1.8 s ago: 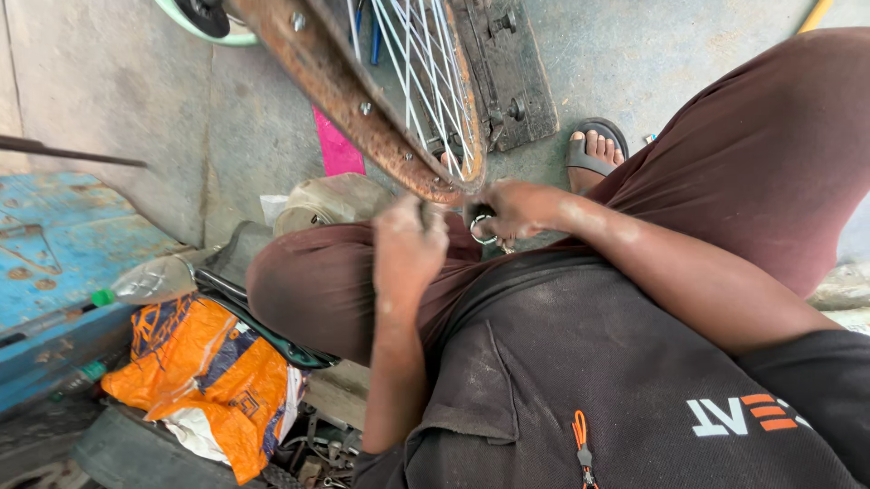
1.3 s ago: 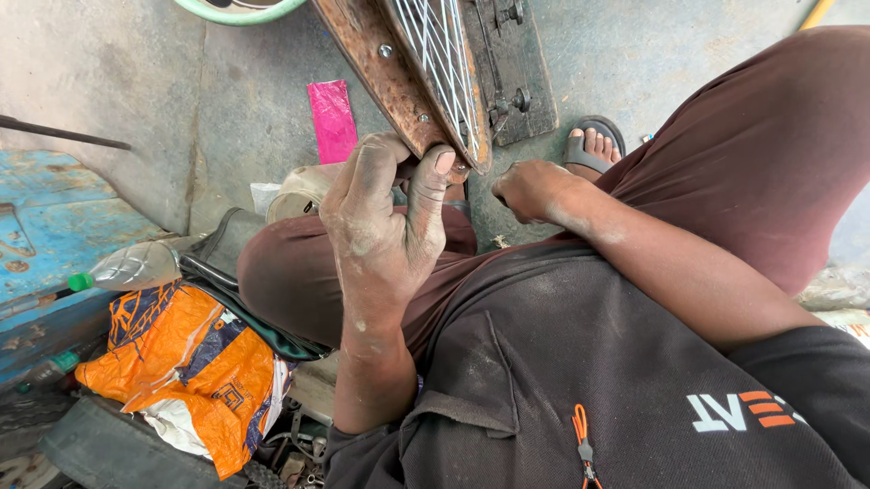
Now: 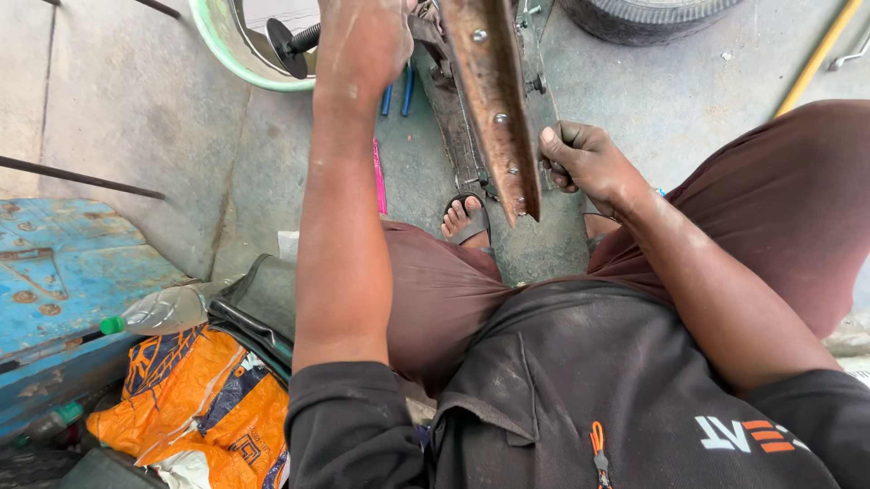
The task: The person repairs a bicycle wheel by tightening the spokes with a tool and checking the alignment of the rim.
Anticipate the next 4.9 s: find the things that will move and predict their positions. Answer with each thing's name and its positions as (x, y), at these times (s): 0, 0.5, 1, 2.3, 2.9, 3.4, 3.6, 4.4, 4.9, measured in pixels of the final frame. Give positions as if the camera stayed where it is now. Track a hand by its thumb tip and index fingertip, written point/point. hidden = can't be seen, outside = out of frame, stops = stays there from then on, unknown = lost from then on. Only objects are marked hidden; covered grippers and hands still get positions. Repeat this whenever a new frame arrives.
rusty spoked bicycle wheel: (487, 88) (502, 80) (476, 97) (493, 87) (450, 74) (439, 74) (466, 71) (419, 65) (476, 60)
left hand: (402, 4)/(398, 3) outside (400, 7)/(399, 4) (477, 125)/(445, 158) (504, 198)/(495, 182) (456, 196)/(454, 187) (448, 176)/(435, 163) (486, 216)/(476, 203) (492, 190)/(480, 178)
right hand: (542, 131)/(545, 158) (536, 139)/(536, 157) (536, 126)/(544, 146) (571, 105)/(566, 110) (575, 101)/(564, 100) (585, 103)/(572, 95) (577, 106)/(570, 101) stops

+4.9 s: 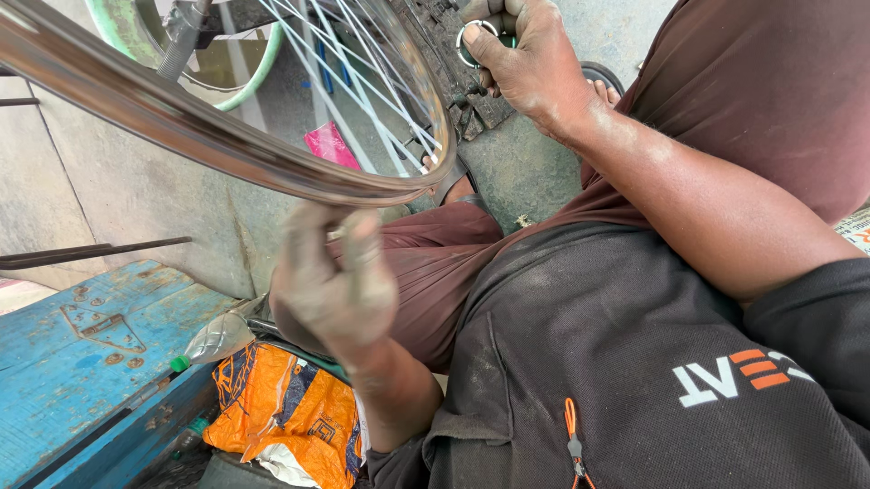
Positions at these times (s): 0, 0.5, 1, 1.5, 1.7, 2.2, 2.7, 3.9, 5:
left hand: (360, 207)/(345, 198) (430, 198)/(408, 187) (390, 204)/(366, 196) (388, 207)/(368, 196) (446, 198)/(432, 182) (340, 211)/(340, 194) (436, 200)/(408, 185) (442, 199)/(431, 189) (430, 206)/(413, 196)

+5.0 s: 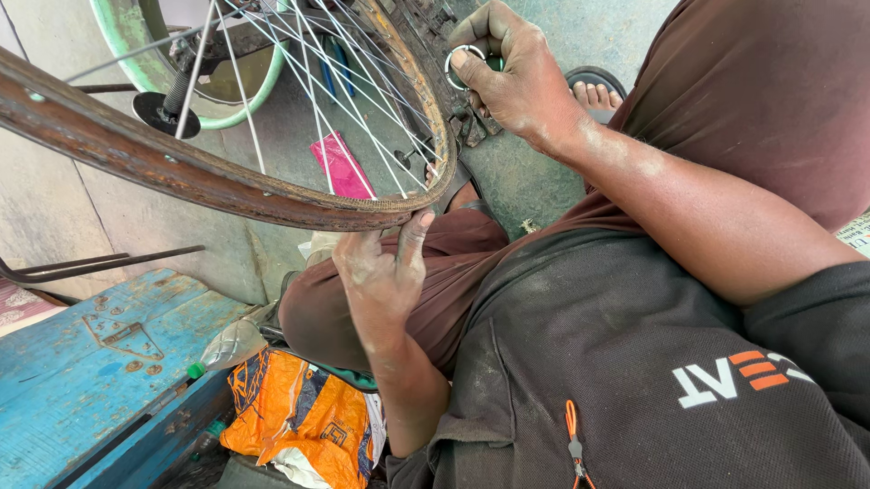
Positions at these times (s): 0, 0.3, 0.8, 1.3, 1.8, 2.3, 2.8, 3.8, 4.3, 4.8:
rusty spoked bicycle wheel: (265, 98) (260, 100) (256, 114) (265, 122) (278, 124) (258, 120) (259, 117) (257, 119) (249, 123) (242, 120)
round metal spoke wrench: (466, 67) (460, 67) (436, 104) (427, 126) (425, 130) (423, 139) (422, 135) (428, 132) (420, 145) (388, 149)
left hand: (429, 213)/(412, 203) (326, 144)/(319, 123) (386, 115)/(377, 89) (370, 122)/(378, 96) (373, 123)/(407, 106) (411, 138)/(408, 110) (400, 143)/(407, 114) (430, 140)/(423, 120) (400, 136)/(411, 134) (383, 143)/(371, 122)
right hand: (454, 58)/(459, 45) (451, 56)/(453, 45) (435, 90)/(433, 82) (425, 119)/(424, 109) (421, 137)/(426, 115) (424, 134)/(417, 118) (427, 131)/(418, 115) (435, 135)/(422, 123) (424, 136)/(431, 128) (455, 151)/(435, 137)

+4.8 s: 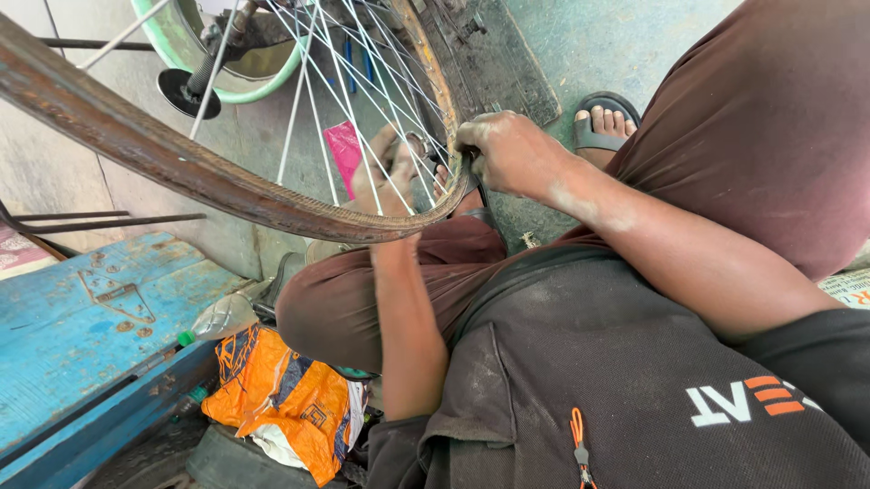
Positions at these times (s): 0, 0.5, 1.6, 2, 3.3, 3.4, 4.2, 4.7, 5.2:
rusty spoked bicycle wheel: (272, 102) (278, 98) (274, 110) (276, 108) (277, 110) (278, 106) (279, 110) (277, 115) (301, 115)
round metal spoke wrench: (412, 149) (434, 168) (435, 171) (430, 169) (414, 148) (390, 144) (432, 176) (438, 175) (429, 188)
left hand: (408, 143)/(397, 121) (421, 163)/(424, 144) (432, 185)/(439, 143) (453, 164)/(431, 153) (417, 141)/(413, 133) (397, 150)/(390, 131) (414, 184)/(433, 146) (448, 167)/(430, 171) (436, 194)/(414, 182)

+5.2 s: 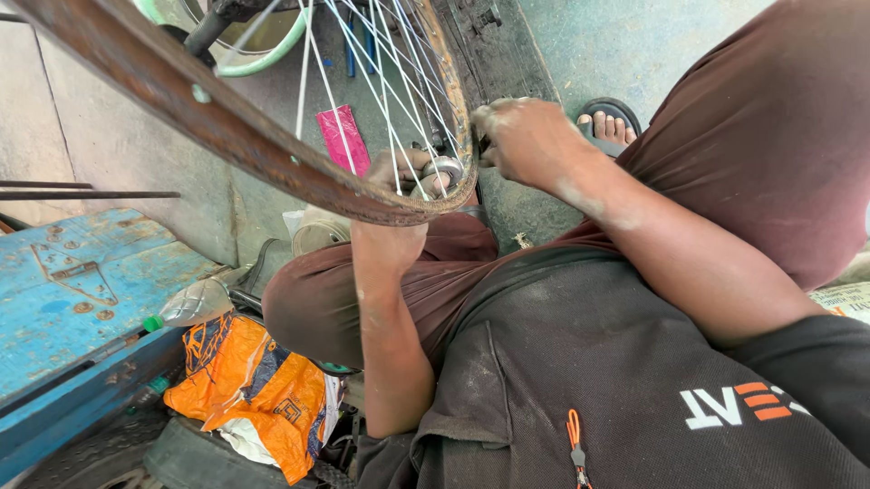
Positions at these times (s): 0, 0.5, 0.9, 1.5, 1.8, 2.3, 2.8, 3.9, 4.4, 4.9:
rusty spoked bicycle wheel: (306, 88) (341, 112) (318, 146) (341, 124) (346, 114) (345, 131) (340, 114) (335, 52) (342, 43) (336, 32)
round metal spoke wrench: (442, 173) (467, 230) hidden hidden hidden hidden hidden hidden hidden hidden
left hand: (449, 179)/(427, 165) (442, 217)/(427, 218) (364, 211)/(345, 220) (433, 206)/(424, 190) (440, 207)/(426, 196) (339, 217)/(318, 183) (429, 213)/(416, 196) (362, 150)/(350, 136) (354, 161)/(361, 149) (475, 191)/(467, 179)
right hand: (488, 148)/(479, 118) (466, 254)/(462, 231) (477, 242)/(489, 225) (506, 205)/(492, 198) (517, 206)/(499, 197) (512, 198)/(505, 195) (513, 200)/(504, 195) (521, 89)/(548, 85) (518, 57)/(535, 69) (514, 40)/(529, 49)

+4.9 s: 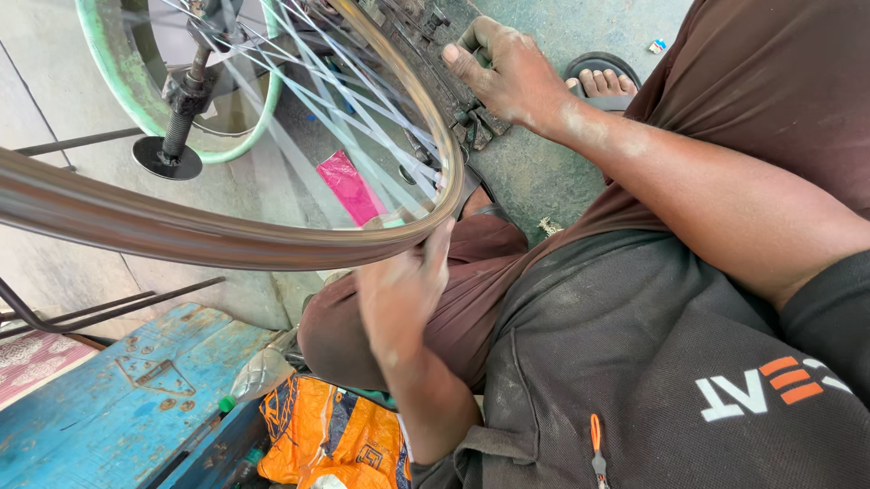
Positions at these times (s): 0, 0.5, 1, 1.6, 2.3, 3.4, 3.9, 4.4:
rusty spoked bicycle wheel: (258, 122) (262, 116) (254, 113) (261, 107) (259, 107) (259, 108) (248, 111) (250, 106)
round metal spoke wrench: hidden hidden hidden hidden (491, 35) (475, 44) stops
left hand: (444, 221)/(431, 213) (366, 203)/(367, 195) (447, 223)/(420, 210) (350, 248)/(344, 203) (398, 239)/(381, 214) (352, 245)/(336, 233) (454, 216)/(433, 201) (408, 239)/(392, 229)
right hand: (447, 56)/(472, 55) (447, 60)/(469, 59) (450, 54)/(472, 54) (487, 9)/(503, 38) (482, 31)/(491, 16) (466, 38)/(473, 21) stops

